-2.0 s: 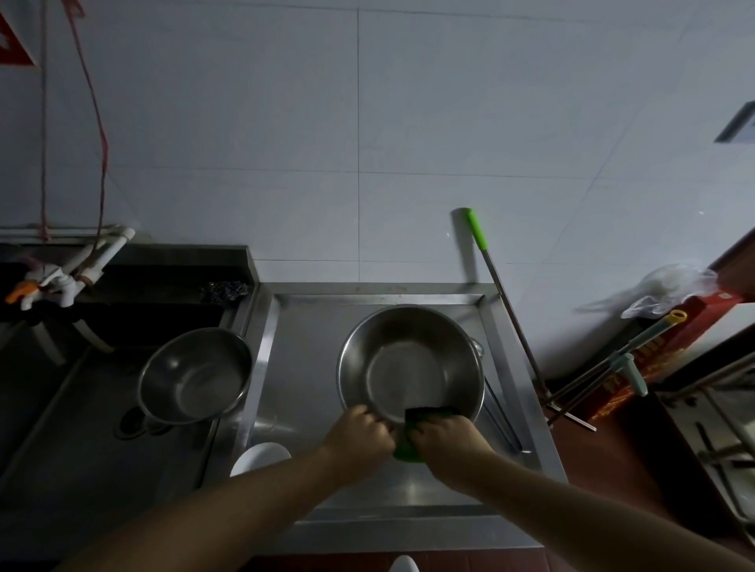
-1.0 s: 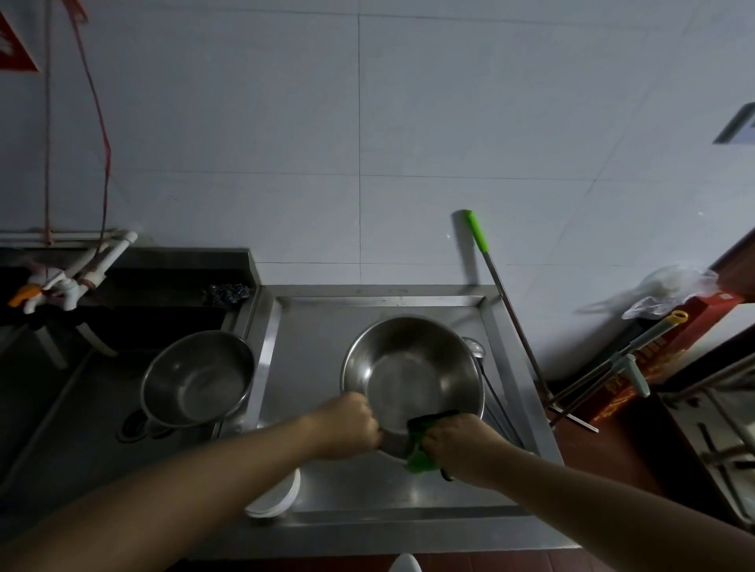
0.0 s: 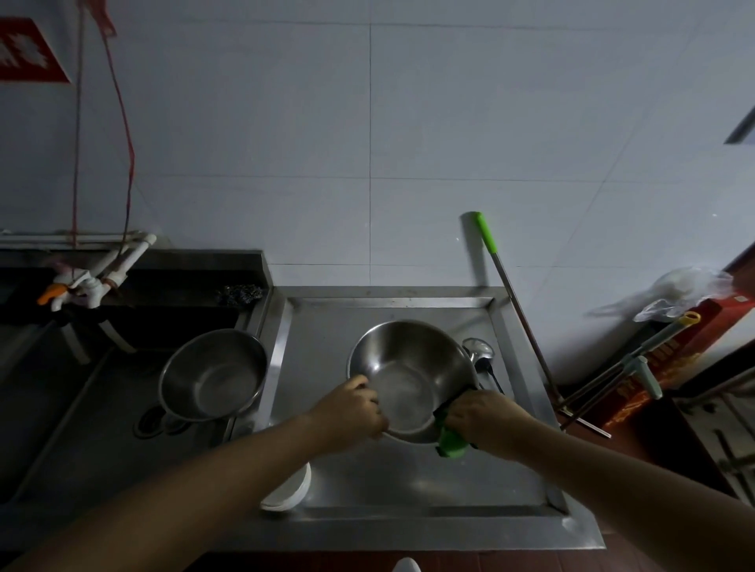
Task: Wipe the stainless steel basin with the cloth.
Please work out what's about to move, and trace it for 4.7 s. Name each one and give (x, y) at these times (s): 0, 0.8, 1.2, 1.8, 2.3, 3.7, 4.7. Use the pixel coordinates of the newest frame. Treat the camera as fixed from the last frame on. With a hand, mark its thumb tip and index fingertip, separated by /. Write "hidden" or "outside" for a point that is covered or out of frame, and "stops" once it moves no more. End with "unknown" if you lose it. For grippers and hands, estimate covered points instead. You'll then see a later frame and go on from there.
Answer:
stainless steel basin: (412, 381) (404, 409) (408, 392) (393, 380) (404, 380) (397, 373) (404, 372)
green cloth with black trim: (451, 432) (440, 389) (419, 389) (406, 379) (407, 369) (426, 354) (428, 350)
left hand: (373, 430)/(369, 429) (384, 383)/(389, 399) (383, 368)/(395, 375) (366, 370)/(382, 376) (364, 382)/(384, 376) (361, 372)/(367, 345) (382, 365)/(384, 332)
right hand: (464, 434)/(447, 422) (455, 411)/(429, 368) (412, 433)/(411, 355) (392, 438)/(394, 371) (407, 406)/(398, 370) (429, 382)/(434, 345) (431, 378)/(434, 343)

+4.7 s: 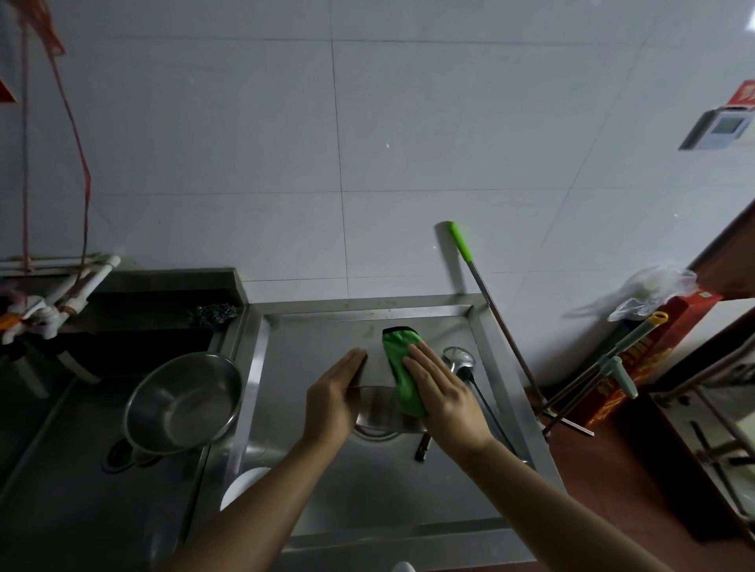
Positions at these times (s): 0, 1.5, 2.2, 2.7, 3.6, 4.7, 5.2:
stainless steel basin: (380, 392) (382, 404) (370, 398) (383, 410) (377, 385) (347, 417) (328, 396)
green cloth with black trim: (403, 367) (405, 379) (401, 365) (380, 378) (412, 363) (366, 401) (380, 399)
left hand: (358, 385)/(358, 350) (358, 402)/(361, 374) (337, 397)/(331, 373) (379, 388)/(374, 373) (333, 425)/(345, 424) (292, 405)/(318, 405) (268, 364)/(291, 381)
right hand: (407, 396)/(409, 359) (416, 415)/(409, 374) (411, 393)/(409, 359) (388, 430)/(374, 382) (417, 400)/(409, 359) (346, 395)/(352, 348) (387, 411)/(379, 370)

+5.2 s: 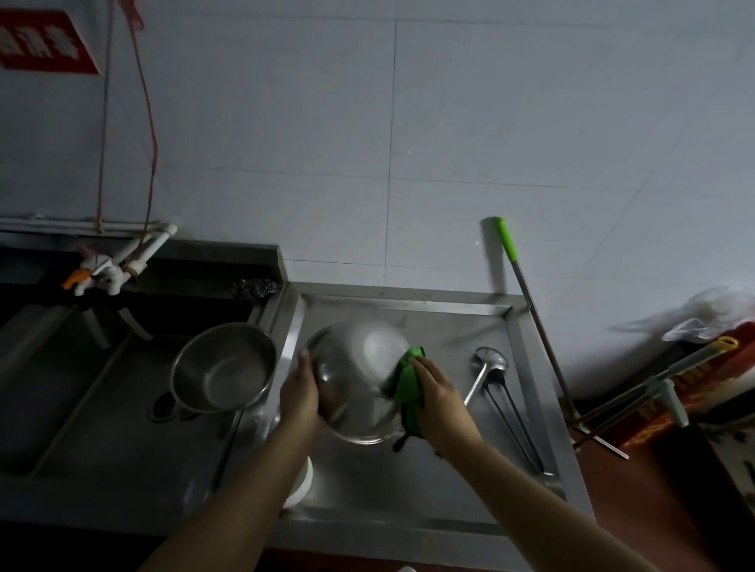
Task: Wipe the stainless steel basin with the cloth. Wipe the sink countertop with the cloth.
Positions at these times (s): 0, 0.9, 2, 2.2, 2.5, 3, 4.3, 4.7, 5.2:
stainless steel basin: (359, 380) (214, 340) (226, 370) stops
green cloth with black trim: (409, 390) (279, 350) (289, 381) (290, 383) (292, 390) (303, 396) (413, 458) (444, 484) (472, 485)
left hand: (304, 342)/(324, 361) (217, 375)/(223, 374) (236, 408)/(237, 408) (233, 419)/(246, 410) (234, 422)/(246, 408) (242, 422)/(239, 415) (405, 440)/(401, 431) (430, 485)/(413, 480) (437, 464)/(420, 456)
right hand: (414, 403)/(411, 361) (284, 355)/(278, 335) (297, 385)/(292, 368) (298, 387)/(293, 369) (298, 395)/(294, 379) (309, 401)/(304, 386) (424, 454)/(421, 434) (462, 479)/(462, 465) (513, 484)/(508, 461)

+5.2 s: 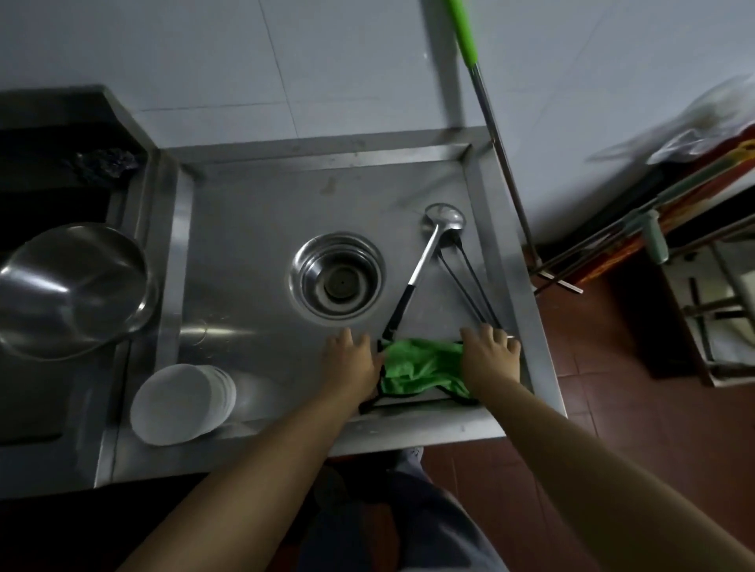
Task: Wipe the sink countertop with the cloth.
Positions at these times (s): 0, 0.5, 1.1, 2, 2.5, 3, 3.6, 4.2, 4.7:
green cloth with black trim: (422, 368) (433, 365) (430, 369) (292, 377) (286, 369) (225, 352) (180, 344) stops
stack of white bowls: (181, 403) (181, 403) (181, 403) (181, 403) (181, 403) (181, 403) (191, 405) (196, 404) (194, 380)
left hand: (381, 354)/(363, 346) (394, 386)/(388, 387) (353, 418)/(352, 399) (264, 452)/(263, 433) (213, 416)/(190, 391) (160, 409)/(135, 385) (153, 416)/(136, 397) (168, 420)/(169, 402) (167, 399)/(174, 381)
right hand: (468, 360)/(463, 336) (410, 351)/(451, 334) (410, 365)/(449, 342) (284, 384)/(299, 343) (280, 391)/(295, 346) (229, 367)/(232, 337) (219, 369)/(187, 349) (215, 383)/(200, 376) (190, 345)/(191, 358)

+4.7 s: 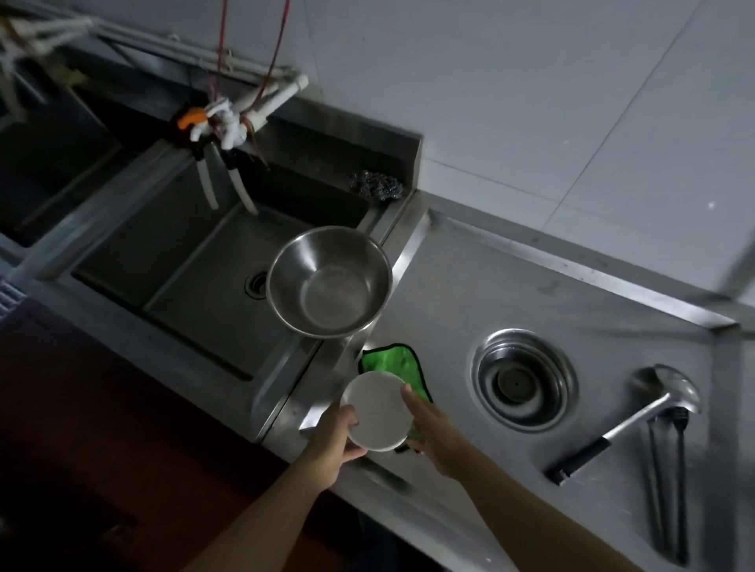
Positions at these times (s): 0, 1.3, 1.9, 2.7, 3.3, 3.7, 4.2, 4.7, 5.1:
green cloth with black trim: (396, 370) (411, 395) (385, 354) (401, 472) (471, 509) (356, 439) (379, 368) (460, 445) (511, 472)
stack of white bowls: (377, 410) (441, 318) stops
left hand: (357, 416)/(359, 399) (401, 337)/(404, 344) (321, 408)/(328, 398) (339, 475)/(342, 458) (349, 474)/(351, 456) (310, 440)/(313, 419) (327, 405)/(330, 384) (366, 424)/(371, 402) (382, 442)/(385, 419)
right hand: (402, 384)/(390, 393) (456, 376)/(450, 386) (363, 345)/(380, 320) (389, 482)/(382, 445) (453, 512)/(452, 475) (334, 451)/(337, 417) (358, 356)/(375, 333) (439, 446)/(455, 419) (491, 464)/(510, 441)

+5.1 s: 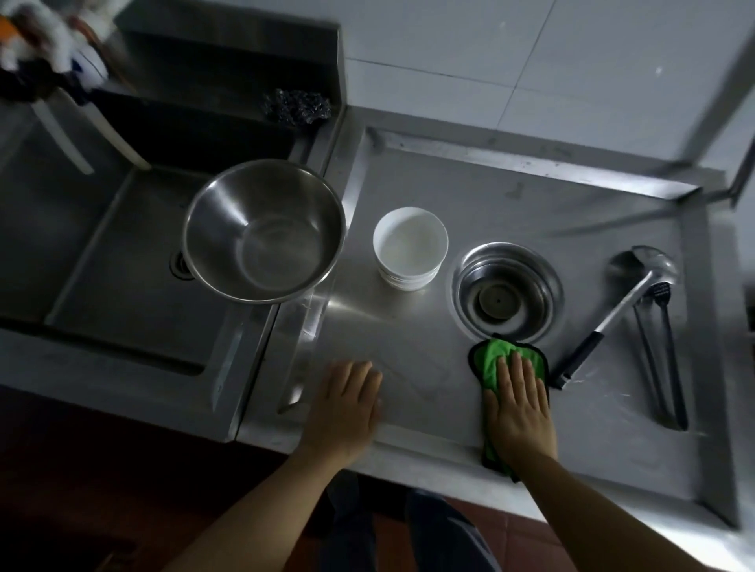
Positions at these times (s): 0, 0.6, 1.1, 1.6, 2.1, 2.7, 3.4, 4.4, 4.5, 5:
stainless steel basin: (264, 231) (264, 231) (268, 233) (290, 317) (373, 371) (365, 376) stops
stack of white bowls: (410, 246) (410, 246) (410, 246) (410, 246) (410, 246) (410, 246) (412, 246) (361, 364) stops
left hand: (375, 399)/(372, 373) (307, 346)/(305, 311) (213, 272)/(208, 248) (221, 341)/(216, 331) (303, 401)/(302, 385) (332, 327)/(313, 303) (398, 205)/(409, 223) (338, 322)/(348, 333) (341, 330)/(350, 341) (332, 310)/(336, 330)
right hand: (492, 389)/(506, 360) (385, 343)/(397, 321) (303, 272)/(315, 254) (348, 359)/(346, 331) (429, 408)/(428, 376) (434, 326)/(464, 297) (428, 226)/(430, 231) (383, 343)/(379, 341) (381, 350)/(378, 344) (396, 337)/(394, 346)

